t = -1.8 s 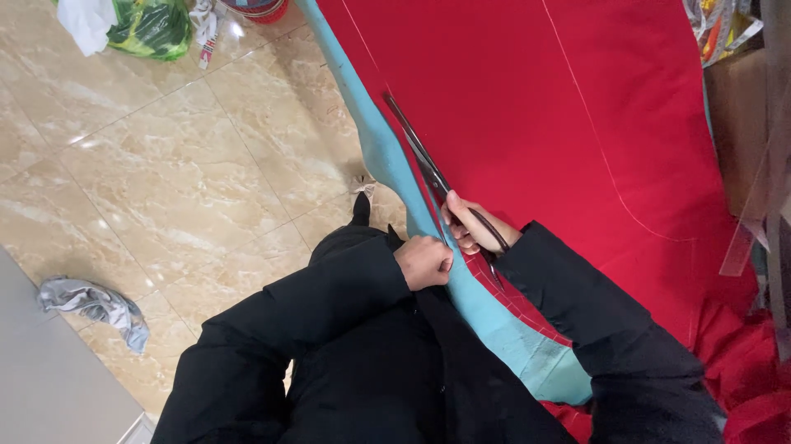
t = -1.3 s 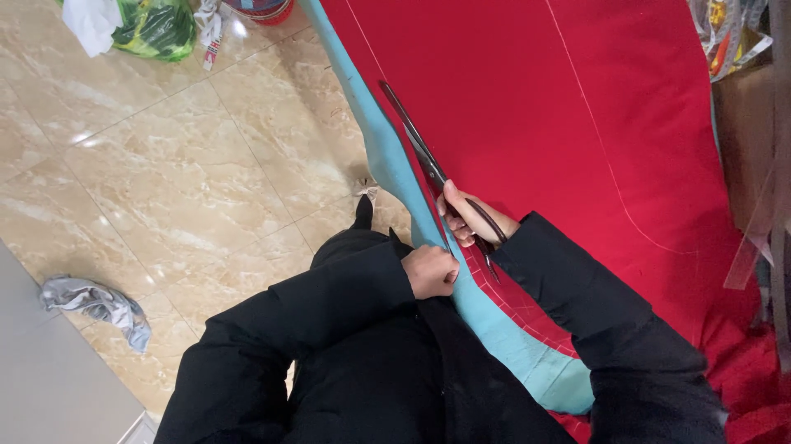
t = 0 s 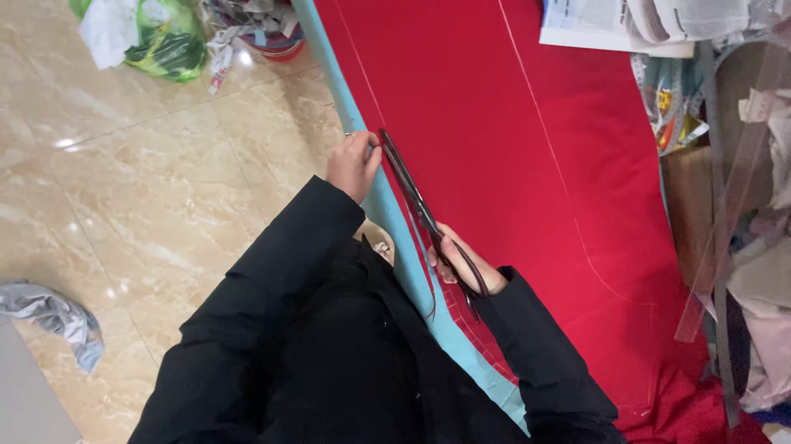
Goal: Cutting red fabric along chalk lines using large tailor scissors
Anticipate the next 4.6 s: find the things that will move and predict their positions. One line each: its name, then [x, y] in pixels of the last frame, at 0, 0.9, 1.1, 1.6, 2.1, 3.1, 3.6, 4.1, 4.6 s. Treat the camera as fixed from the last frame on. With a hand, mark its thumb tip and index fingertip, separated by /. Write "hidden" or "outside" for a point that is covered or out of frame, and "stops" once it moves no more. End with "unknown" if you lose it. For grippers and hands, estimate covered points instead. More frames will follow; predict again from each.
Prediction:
large tailor scissors: [430, 224] [411, 188] [408, 184] [408, 182] [402, 162] [381, 121] [381, 113] [368, 81] [355, 50]
thin red fabric strip: [408, 224] [403, 211] [402, 211] [403, 210] [403, 203] [391, 187] [390, 181] [386, 176] [377, 165]
right hand: [443, 236]/[422, 225] [424, 201]/[402, 206] [420, 197]/[400, 205] [420, 196]/[407, 213] [412, 171]/[402, 195] [392, 124]/[380, 159] [388, 117]/[381, 149] [376, 87]/[371, 121] [362, 51]/[358, 93]

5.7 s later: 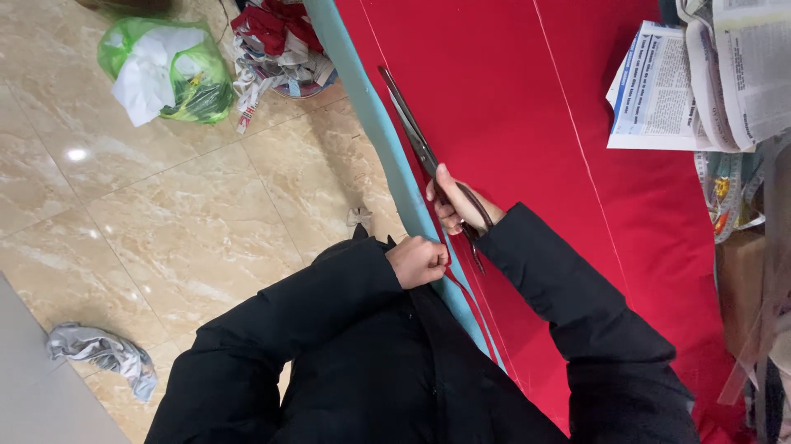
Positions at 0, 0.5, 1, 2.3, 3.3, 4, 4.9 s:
large tailor scissors: [428, 158] [419, 140] [407, 113] [397, 84] [384, 56] [371, 33] [363, 16]
thin red fabric strip: [447, 265] [445, 259] [441, 239] [393, 119] [383, 95] [369, 67] [362, 49]
left hand: [442, 269]/[438, 264] [443, 269]/[439, 264] [443, 269]/[439, 265] [341, 4]/[339, 10] outside/[344, 4] stops
right hand: [440, 162]/[433, 197] [427, 146]/[422, 180] [418, 117]/[409, 157] [406, 86]/[409, 131] [395, 63]/[396, 111] [379, 37]/[379, 90] [367, 20]/[375, 73]

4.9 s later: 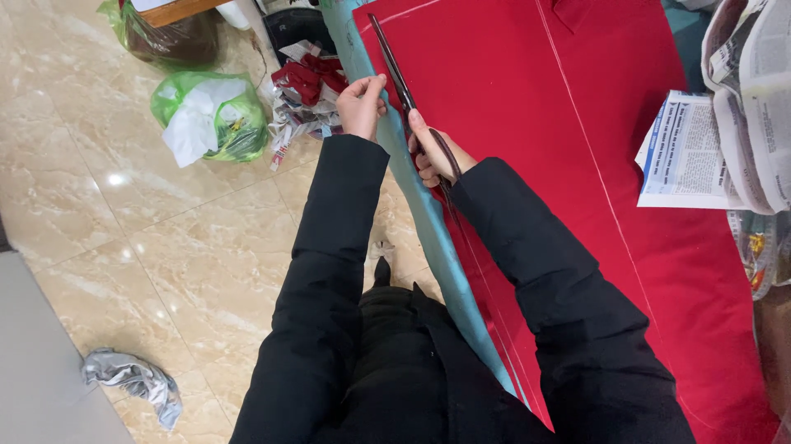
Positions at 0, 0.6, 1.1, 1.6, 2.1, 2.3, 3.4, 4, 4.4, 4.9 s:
large tailor scissors: [408, 102] [400, 90] [421, 152] [549, 358] outside outside [453, 378] outside outside outside
thin red fabric strip: [400, 117] [395, 111] [354, 127] [303, 272] [340, 243] [359, 255] hidden hidden hidden hidden
left hand: [382, 76]/[384, 80] [382, 77]/[384, 84] [348, 128]/[350, 131] [254, 256]/[254, 262] [348, 244]/[341, 244] [351, 249]/[346, 250] [322, 43]/[311, 28] [539, 354]/[546, 349] outside outside
right hand: [412, 107]/[415, 148] [406, 95]/[409, 138] [426, 160]/[421, 187] [569, 382]/[524, 379] outside outside [446, 415]/[420, 388] outside outside outside

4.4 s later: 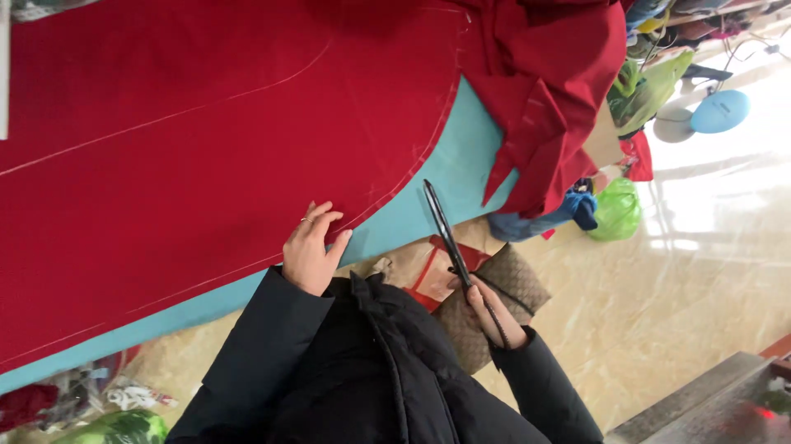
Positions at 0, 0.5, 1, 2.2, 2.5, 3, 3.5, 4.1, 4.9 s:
large tailor scissors: [459, 263] [516, 135] [546, 40] outside outside outside outside outside outside
chalk-marked red fabric: [235, 154] [235, 154] [235, 154] [372, 71] [371, 83] [367, 89] [369, 71] [347, 102] [347, 102]
left hand: [349, 232]/[342, 218] [387, 167]/[376, 151] [435, 124]/[419, 103] [563, 35]/[535, 8] [583, 92]/[596, 30] [564, 45]/[586, 19] [553, 30]/outside [461, 47]/[462, 33] [455, 25]/[458, 30]
right hand: [462, 286]/[458, 276] [530, 151]/[518, 139] [562, 39]/[562, 74] outside outside outside outside outside outside

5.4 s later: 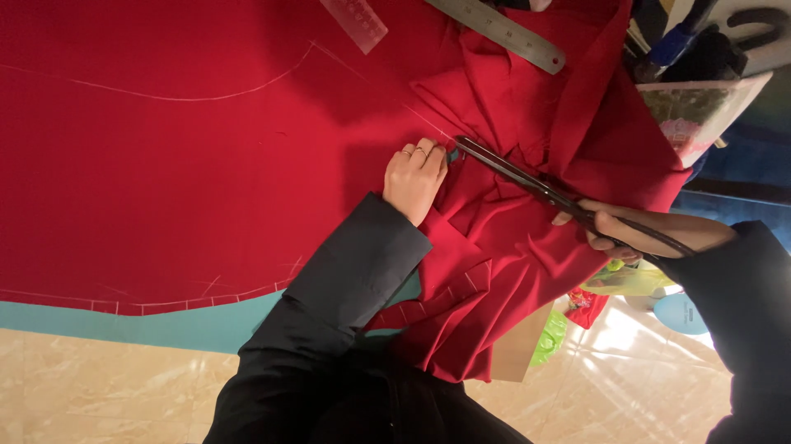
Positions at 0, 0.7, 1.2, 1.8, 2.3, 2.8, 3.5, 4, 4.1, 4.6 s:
large tailor scissors: [554, 197] [542, 182] [537, 180] [526, 174] [503, 158] [489, 148] [460, 127] [446, 115] [442, 113] [422, 100]
right hand: [593, 215]/[552, 228] [564, 200]/[541, 209] [556, 187]/[534, 207] [546, 193]/[534, 209] [519, 181]/[510, 194] [498, 166]/[513, 189] [467, 137]/[485, 163] [456, 130]/[476, 155] [451, 128]/[470, 153] [428, 111]/[451, 140]

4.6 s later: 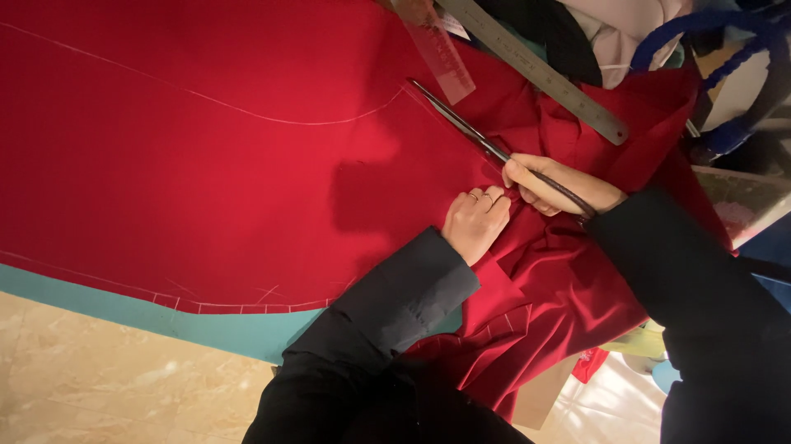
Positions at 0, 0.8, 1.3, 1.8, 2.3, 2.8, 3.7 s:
large tailor scissors: [497, 152] [491, 144] [492, 145] [517, 102] [521, 12] outside outside
left hand: [506, 201]/[499, 213] [505, 200]/[500, 212] [504, 198]/[497, 203] [480, 167]/[449, 117] [482, 158]/[437, 103] stops
right hand: [502, 162]/[516, 190] [496, 154]/[509, 180] [493, 153]/[504, 181] [506, 135]/[508, 103] [550, 37]/[525, 7] [526, 11]/outside [517, 13]/outside

